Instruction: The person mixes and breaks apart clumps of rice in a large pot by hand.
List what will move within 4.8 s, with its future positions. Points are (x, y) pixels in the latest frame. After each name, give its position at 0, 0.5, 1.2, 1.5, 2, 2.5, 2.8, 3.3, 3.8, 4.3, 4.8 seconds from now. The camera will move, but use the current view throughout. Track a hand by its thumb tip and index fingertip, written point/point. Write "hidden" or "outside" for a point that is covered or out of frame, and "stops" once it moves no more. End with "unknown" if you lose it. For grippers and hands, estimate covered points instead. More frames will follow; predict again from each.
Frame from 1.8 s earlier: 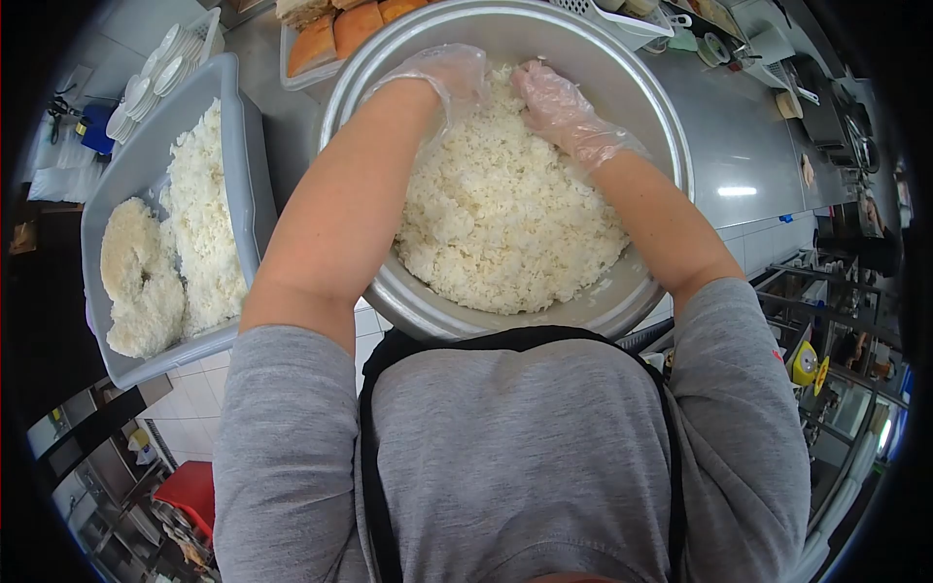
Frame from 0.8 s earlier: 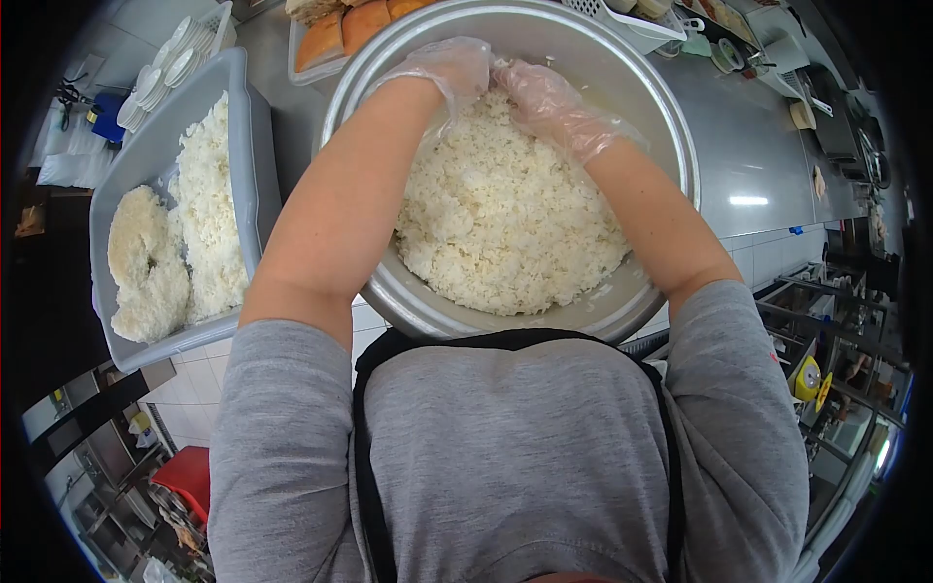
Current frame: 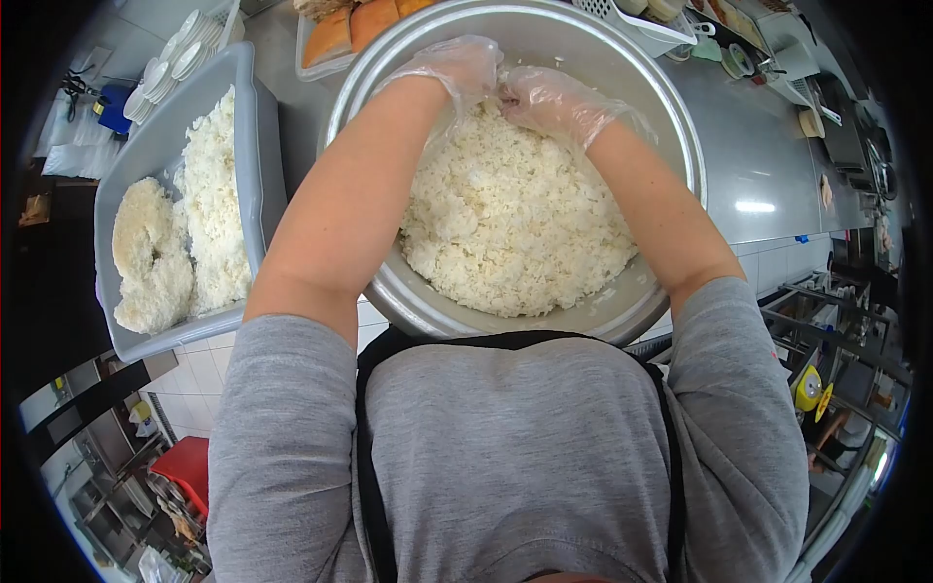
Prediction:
left hand: (493, 83)/(483, 68) (488, 77)/(492, 65) (488, 79)/(488, 68) (491, 80)/(488, 69) (476, 65)/(479, 67) (467, 70)/(462, 72) stops
right hand: (508, 111)/(513, 100) (547, 91)/(557, 83) (536, 130)/(540, 135) (536, 100)/(543, 99) (512, 83)/(518, 77) (488, 87)/(486, 77) (477, 96)/(483, 84) (497, 80)/(506, 74) (484, 117)/(495, 102) (462, 90)/(463, 76) (453, 153)/(451, 143)

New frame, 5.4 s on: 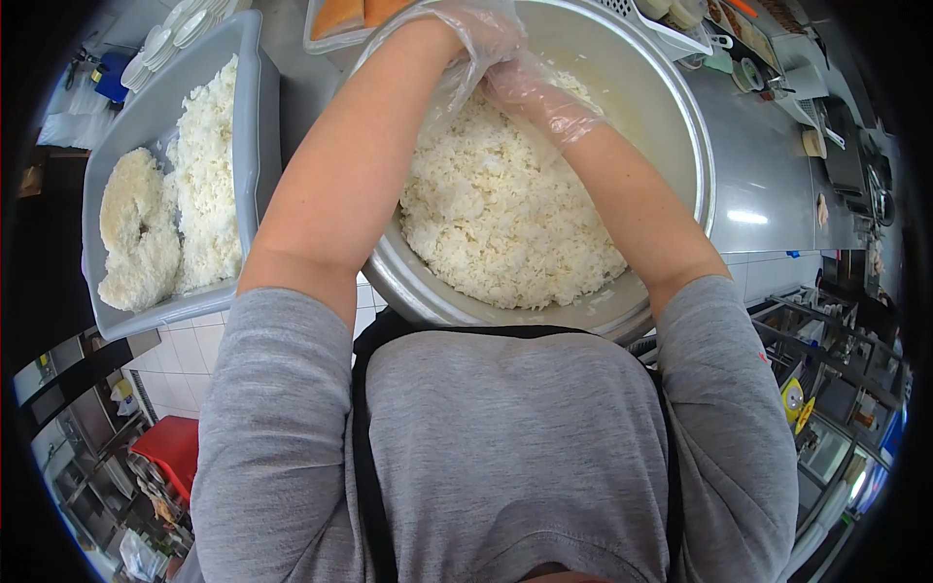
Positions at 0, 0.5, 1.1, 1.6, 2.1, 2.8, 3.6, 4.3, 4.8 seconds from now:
mound of cooked white rice: (507, 198) (511, 197) (507, 200) (511, 195) (510, 196) (513, 200) (512, 192) (531, 190) (539, 195)
left hand: (505, 48)/(497, 45) (511, 44)/(502, 41) (515, 46)/(507, 42) (514, 47)/(506, 44) (521, 47)/(512, 44) (522, 48)/(514, 44) (526, 35)/(515, 47) (527, 54)/(526, 53) (588, 47)/(565, 71)
right hand: (472, 74)/(472, 63) (467, 94)/(468, 74) (453, 92)/(455, 84) (440, 124)/(441, 116) (516, 75)/(511, 64) (500, 93)/(501, 77) (509, 93)/(520, 80) (565, 136)/(554, 114) (573, 78)/(567, 56)

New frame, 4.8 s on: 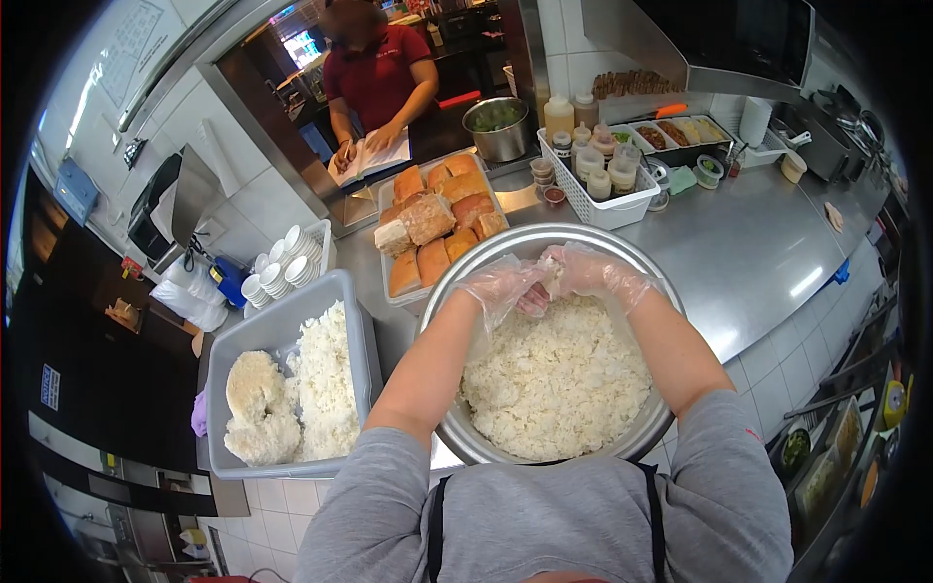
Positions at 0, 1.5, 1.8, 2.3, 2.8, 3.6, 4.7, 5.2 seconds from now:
left hand: (549, 265)/(550, 284) (537, 290)/(538, 268) (550, 308)/(556, 290) (565, 326)/(558, 311) (540, 387)/(548, 347) (507, 370)/(505, 339) (552, 396)/(565, 348) (570, 355)/(573, 336)
right hand: (554, 288)/(548, 272) (576, 290)/(576, 283) (564, 289)/(567, 284) (562, 313)/(567, 300) (575, 381)/(551, 346) (555, 291)/(534, 261) (534, 307)/(526, 275) (555, 280)/(544, 277)

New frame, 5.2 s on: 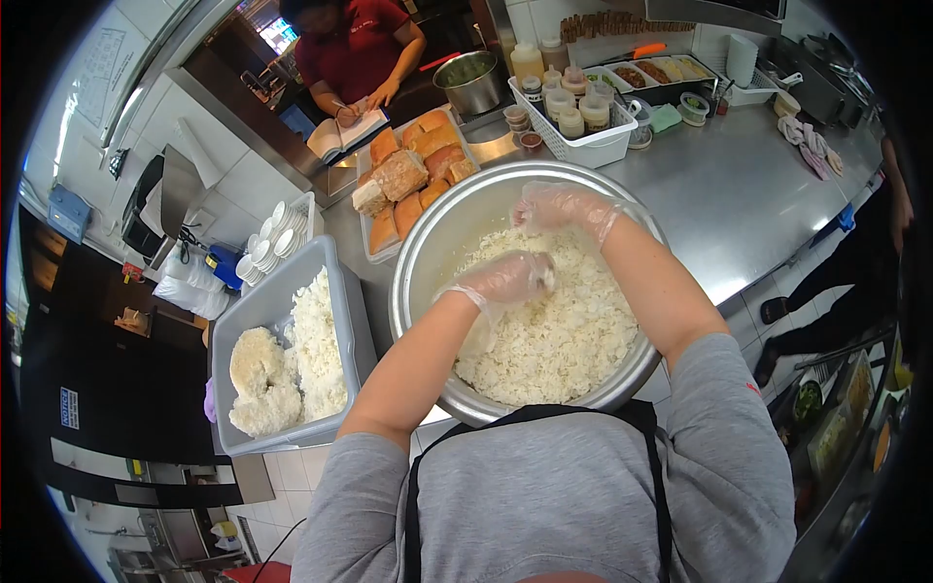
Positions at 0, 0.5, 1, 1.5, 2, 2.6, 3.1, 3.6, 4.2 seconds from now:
mound of cooked white rice: (541, 318) (542, 318) (552, 328) (552, 327) (549, 333) stops
left hand: (548, 295)/(551, 275) (522, 251)/(512, 242) (584, 274)/(582, 241) (572, 266)/(562, 255) (573, 245)/(572, 229) (552, 246)/(552, 232) (531, 252)/(533, 233) (535, 242)/(539, 223) (534, 261)/(544, 252)
right hand: (527, 219)/(518, 218) (505, 226)/(507, 212) (536, 216)/(529, 208) (537, 220)/(532, 208) (539, 224)/(534, 214) (550, 226)/(545, 218) (552, 233)/(549, 227) (549, 225)/(553, 226) (553, 252)/(566, 255)

